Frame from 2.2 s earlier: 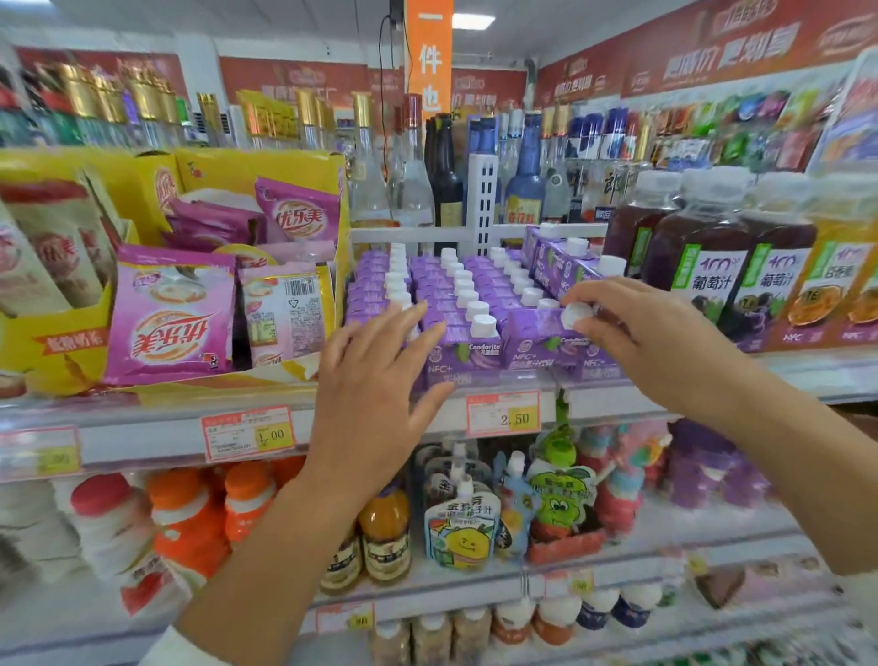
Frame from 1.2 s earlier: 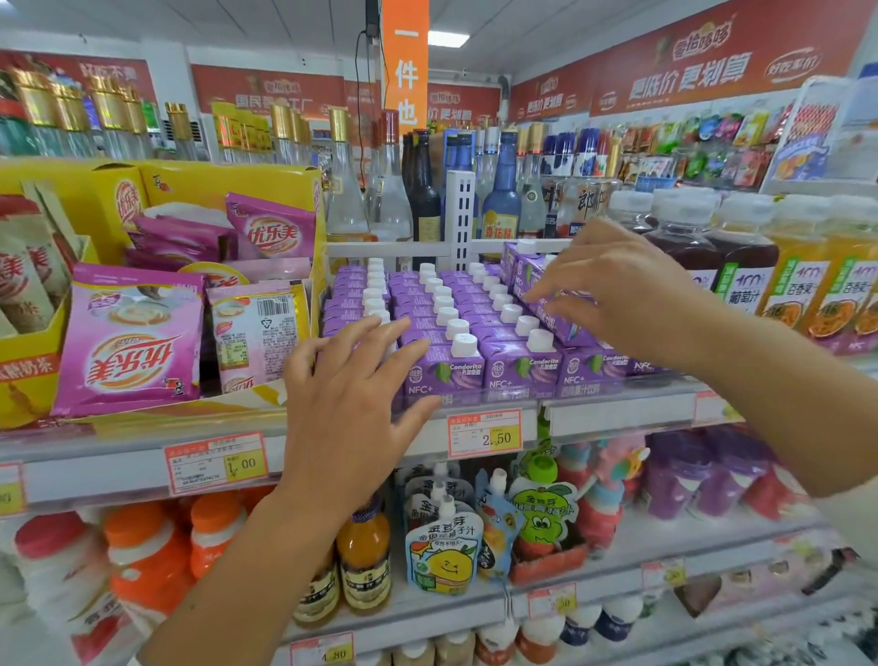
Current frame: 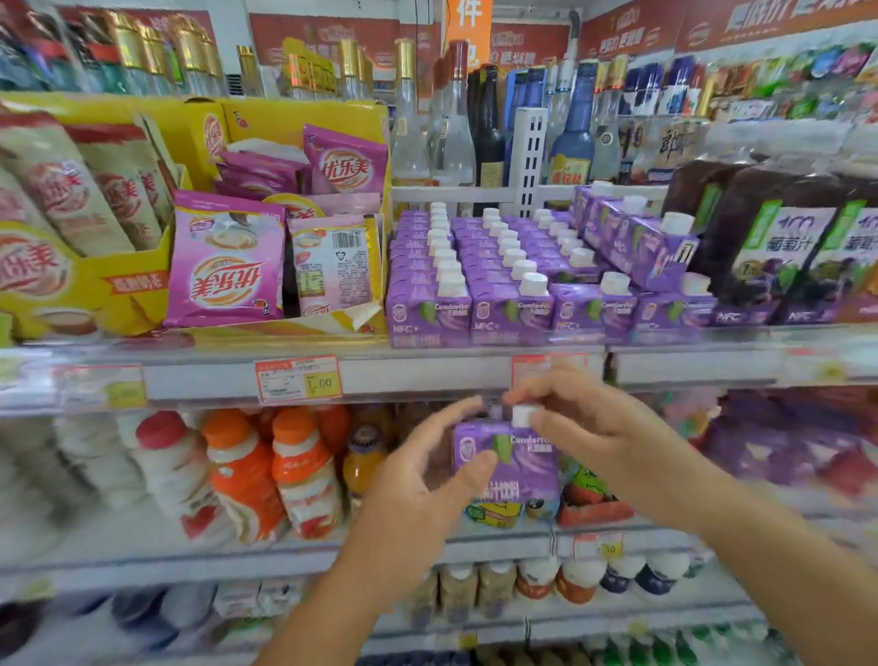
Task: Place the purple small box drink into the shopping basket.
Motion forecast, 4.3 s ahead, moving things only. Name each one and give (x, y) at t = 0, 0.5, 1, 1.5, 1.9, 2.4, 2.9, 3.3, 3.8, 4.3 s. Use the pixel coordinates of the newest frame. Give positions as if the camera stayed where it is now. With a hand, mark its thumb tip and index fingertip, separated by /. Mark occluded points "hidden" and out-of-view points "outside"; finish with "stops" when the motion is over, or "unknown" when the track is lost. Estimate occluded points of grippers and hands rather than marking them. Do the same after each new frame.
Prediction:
small purple juice carton with white cap: (506, 464) (454, 565) (469, 571) (466, 554) (474, 556) (486, 574) (489, 577) (495, 566) (555, 389) (584, 245)
left hand: (508, 453)/(488, 398) (421, 563)/(438, 528) (424, 558)/(459, 539) (449, 560)/(462, 532) (449, 583)/(445, 524) (466, 583)/(465, 533) (458, 591)/(461, 544) (461, 600)/(464, 539) (538, 417)/(528, 350) (470, 315)/(461, 276)
right hand: (523, 411)/(501, 404) (476, 570)/(469, 490) (422, 630)/(467, 528) (494, 561)/(482, 515) (512, 555)/(498, 505) (473, 596)/(485, 517) (504, 584)/(496, 530) (511, 597)/(506, 543) (594, 390)/(571, 374) (599, 224)/(582, 221)

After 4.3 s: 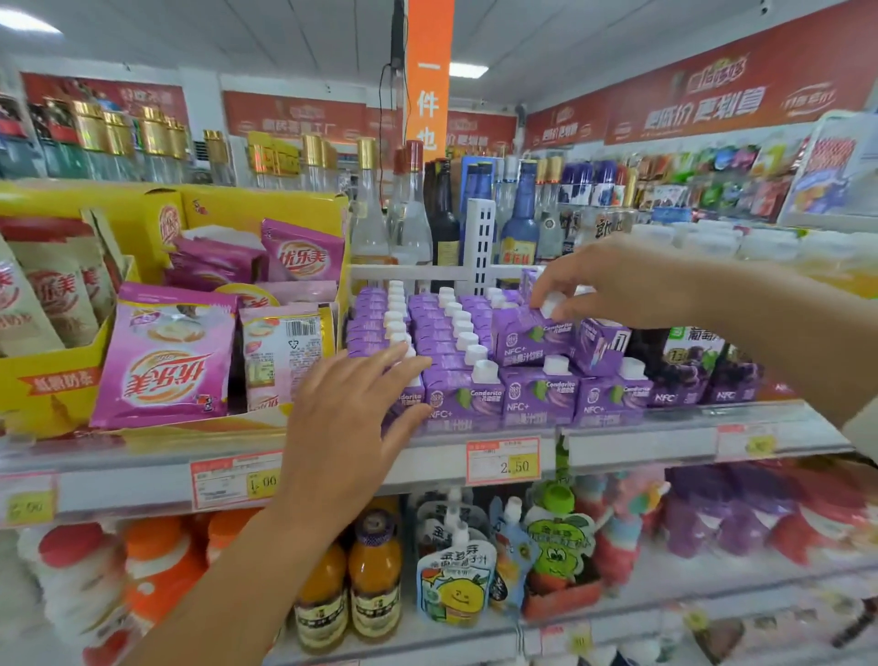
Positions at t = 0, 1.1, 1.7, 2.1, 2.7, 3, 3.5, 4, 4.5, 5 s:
small purple juice carton with white cap: (532, 334) (526, 351) (528, 364) stops
small purple juice carton with white cap: hidden hidden (516, 349) (516, 322) (419, 562) (408, 621) (413, 651) outside outside (449, 661)
left hand: (426, 402)/(418, 360) (426, 406)/(417, 360) (428, 406)/(418, 360) (428, 407)/(418, 361) (398, 593)/(395, 532) (365, 657)/(373, 592) (368, 665)/(395, 639) outside/(402, 622) outside/(393, 627) outside/(418, 651)
right hand: (545, 313)/(529, 310) (539, 334)/(525, 329) (525, 333)/(511, 329) (527, 294)/(529, 295) (443, 561)/(437, 509) (434, 640)/(429, 572) outside/(418, 592) outside/(403, 620) outside/(446, 618) outside/(450, 615)

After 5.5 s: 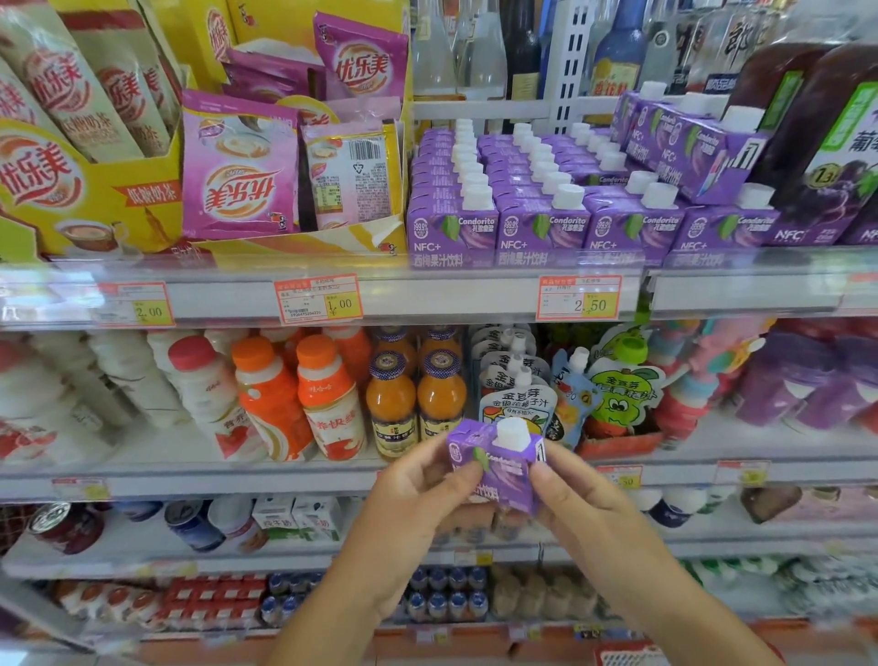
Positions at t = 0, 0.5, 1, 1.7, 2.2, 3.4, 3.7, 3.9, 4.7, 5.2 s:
small purple juice carton with white cap: (495, 466) (519, 454) (530, 434) (613, 121) (602, 182) stops
small purple juice carton with white cap: (595, 172) (595, 172) (595, 172) (595, 172) (595, 172) (582, 153) (493, 360) (484, 410) (496, 453) (494, 437)
left hand: (485, 467)/(490, 434) (487, 474)/(485, 424) (508, 463)/(507, 399) (504, 219)/(486, 183) (502, 233)/(484, 182) (537, 190)/(505, 104) (481, 371)/(474, 319) (454, 416)/(453, 371) (502, 460)/(505, 425) (457, 455)/(463, 412)
right hand: (520, 466)/(493, 428) (553, 469)/(536, 417) (571, 457)/(545, 401) (641, 92)/(617, 83) (618, 138)/(599, 139) (615, 79)/(599, 99) (528, 359)/(517, 317) (519, 419)/(512, 376) (500, 474)/(497, 420) (519, 452)/(513, 404)

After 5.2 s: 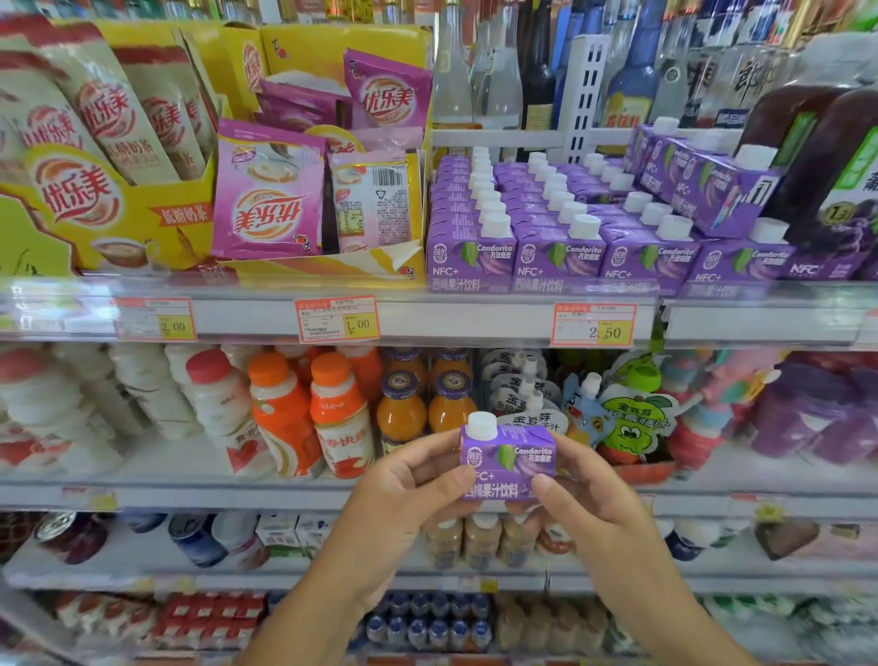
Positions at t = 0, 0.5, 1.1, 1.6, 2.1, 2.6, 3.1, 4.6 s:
small purple juice carton with white cap: (508, 461) (512, 467) (510, 469) (514, 465) (582, 285) (616, 146) (603, 180) (605, 199)
small purple juice carton with white cap: (604, 192) (604, 192) (604, 192) (604, 192) (604, 192) hidden hidden (601, 148)
left hand: (471, 478)/(476, 435) (479, 470)/(486, 440) (477, 476)/(484, 441) (483, 490)/(483, 437) (545, 294)/(542, 242) (494, 242)/(482, 212) stops
right hand: (532, 478)/(526, 428) (511, 495)/(521, 426) (549, 467)/(529, 444) (556, 479)/(536, 431) (637, 277)/(596, 257) (638, 119)/(629, 118) (607, 156)/(597, 153) (616, 107)/(609, 117)

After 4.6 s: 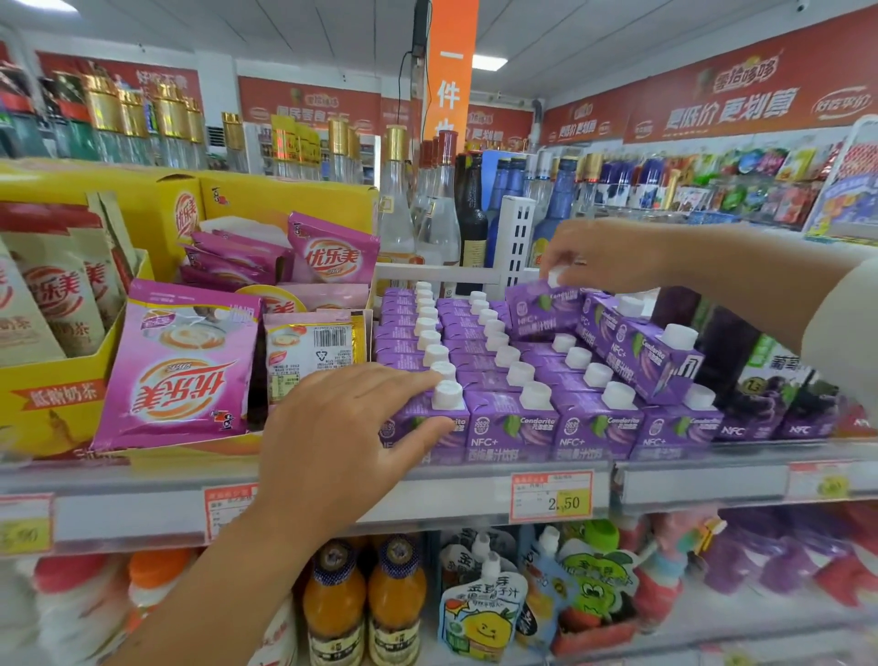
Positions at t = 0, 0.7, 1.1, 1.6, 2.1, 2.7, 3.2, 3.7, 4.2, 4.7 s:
small purple juice carton with white cap: (542, 308) (477, 620) outside outside outside outside outside outside (528, 649) (551, 302)
left hand: (452, 418)/(436, 383) (429, 637)/(449, 587) outside/(421, 665) outside outside outside outside outside outside/(496, 577) (436, 429)/(418, 386)
right hand: (552, 273)/(545, 277) (517, 589)/(487, 544) outside/(471, 611) outside/(464, 647) outside outside outside outside (563, 622)/(542, 587) (569, 269)/(558, 263)

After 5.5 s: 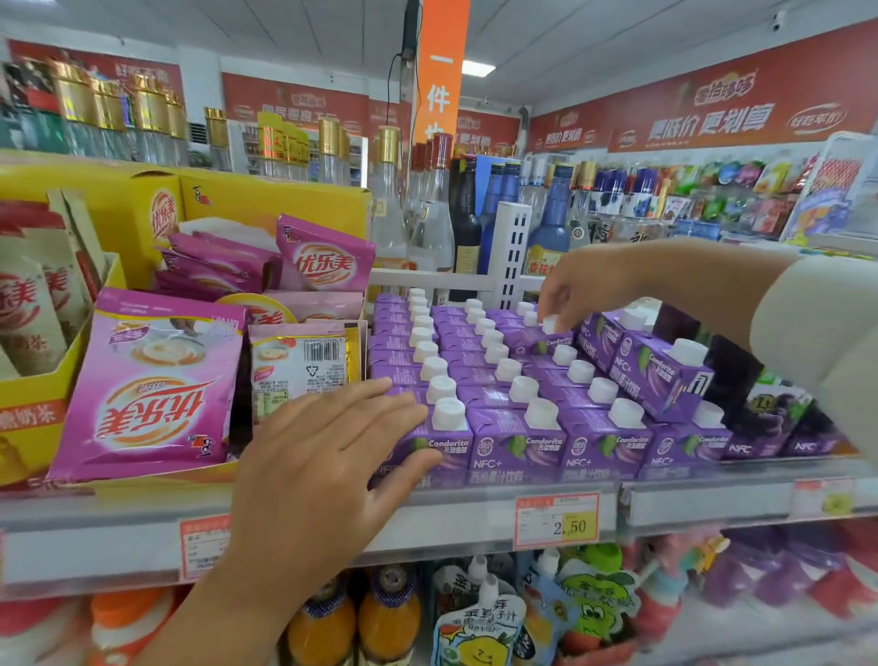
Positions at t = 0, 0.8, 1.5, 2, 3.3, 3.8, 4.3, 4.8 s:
small purple juice carton with white cap: hidden (525, 334) (531, 498) outside outside outside outside outside
left hand: (435, 449)/(417, 409) (435, 445)/(419, 410) (501, 582)/(492, 488) outside outside outside outside outside
right hand: (550, 327)/(536, 318) (545, 326)/(528, 320) (571, 448)/(549, 465) outside/(484, 648) outside outside outside outside

